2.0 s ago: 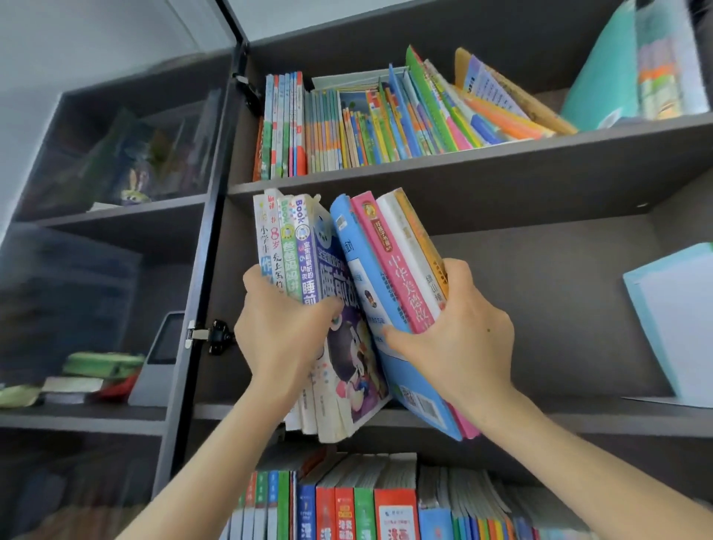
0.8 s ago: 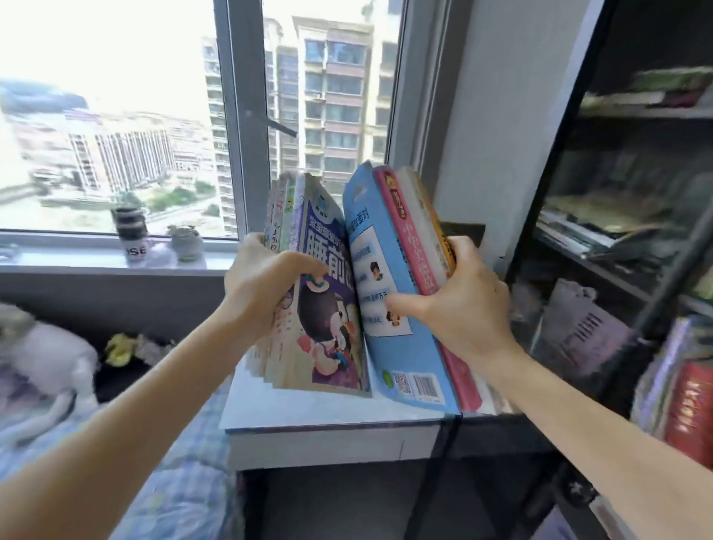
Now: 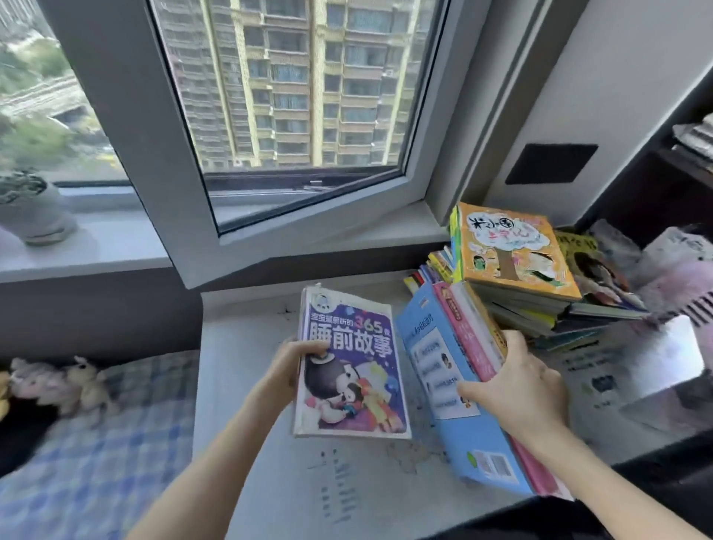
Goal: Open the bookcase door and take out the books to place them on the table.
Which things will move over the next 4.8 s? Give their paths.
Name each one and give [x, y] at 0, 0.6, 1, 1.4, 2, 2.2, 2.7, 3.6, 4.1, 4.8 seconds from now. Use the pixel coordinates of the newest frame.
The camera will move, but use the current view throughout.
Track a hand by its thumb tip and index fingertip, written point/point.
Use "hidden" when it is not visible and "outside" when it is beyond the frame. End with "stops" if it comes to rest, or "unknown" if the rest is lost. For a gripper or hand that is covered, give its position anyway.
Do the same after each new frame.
stack of books with purple cover: [351, 365] [298, 338] [282, 337] [268, 334] stops
stack of books with green cover and pink spine: [490, 356] [437, 337] [393, 328] [380, 354] [383, 328] [383, 324] [386, 320] [383, 319] [374, 312] [374, 312]
blue comic book: [451, 384] [418, 379] [358, 330] [353, 417] [353, 417] [353, 417] [362, 399] [443, 404] [465, 373] [384, 322]
left hand: [338, 351]/[333, 346] [273, 337]/[274, 338] [283, 317]/[267, 306] [345, 331]/[343, 337] [361, 305]/[347, 301] [353, 305]/[348, 305] [335, 312]/[342, 307] [356, 305]/[353, 306] [339, 307]/[342, 311] [413, 308]/[425, 305]
right hand: [460, 380]/[495, 341] [418, 355]/[447, 324] [367, 338]/[387, 304] [386, 355]/[408, 356] [403, 361]/[422, 359] [404, 361]/[420, 356] [366, 418]/[367, 415] [501, 428]/[491, 416] [537, 415]/[524, 403] [446, 381]/[437, 375]

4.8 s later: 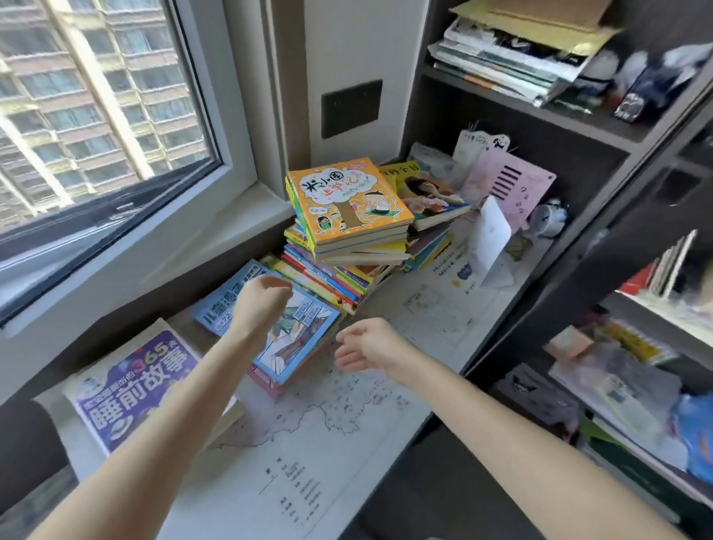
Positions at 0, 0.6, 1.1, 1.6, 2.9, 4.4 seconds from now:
left hand: [287, 292]/[296, 285] outside unknown
right hand: [345, 342]/[337, 341] outside unknown

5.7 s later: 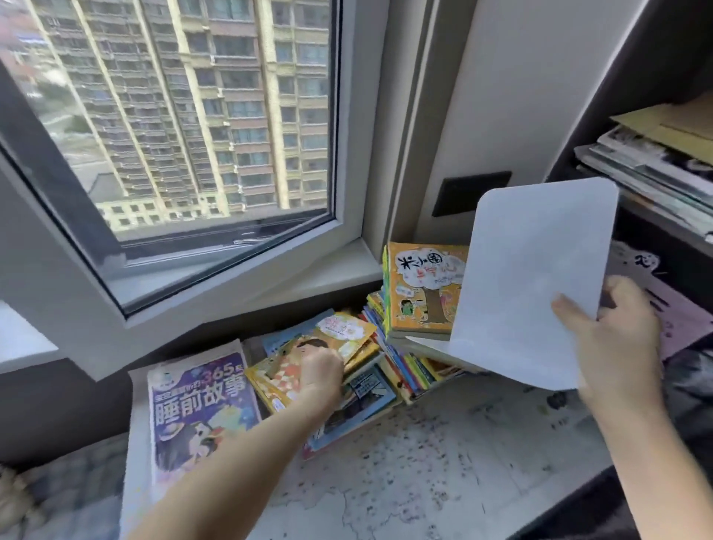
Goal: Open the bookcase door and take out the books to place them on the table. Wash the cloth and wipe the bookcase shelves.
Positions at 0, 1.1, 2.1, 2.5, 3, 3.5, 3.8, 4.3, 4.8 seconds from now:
bunch of thin orange and teal books: [312, 362] [329, 364] [329, 364] [329, 364] [329, 364] hidden hidden hidden hidden
white metal bookend: [533, 284] [578, 393] [545, 394] [543, 401] [543, 401] hidden hidden hidden hidden
left hand: [322, 371]/[325, 364] [492, 299]/[489, 292] [502, 296]/[487, 296] [502, 309]/[505, 295] outside unknown
right hand: [553, 293]/[567, 289] [591, 419]/[585, 415] [551, 435]/[551, 439] [487, 437]/[483, 439] outside unknown

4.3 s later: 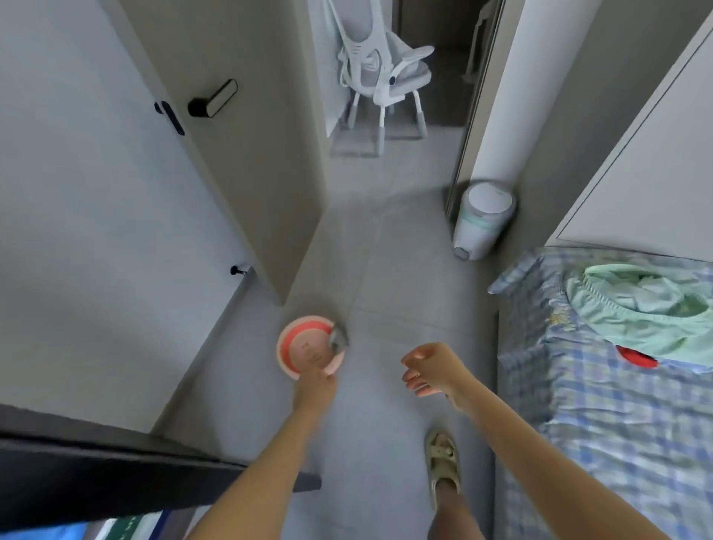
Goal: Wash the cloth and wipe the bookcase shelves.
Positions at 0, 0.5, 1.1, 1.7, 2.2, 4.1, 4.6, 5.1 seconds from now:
gray cleaning cloth: [339, 337] [339, 337] [339, 337] [317, 336] [317, 348] hidden [316, 336] [305, 321]
left hand: [325, 382]/[329, 389] [319, 329]/[322, 324] [312, 341]/[313, 339] [316, 359]/[314, 354] [313, 361]/[309, 361] unknown
right hand: [411, 360]/[405, 367] [384, 284]/[381, 284] [338, 313]/[339, 310] [321, 330]/[318, 329] [324, 348]/[325, 348] unknown

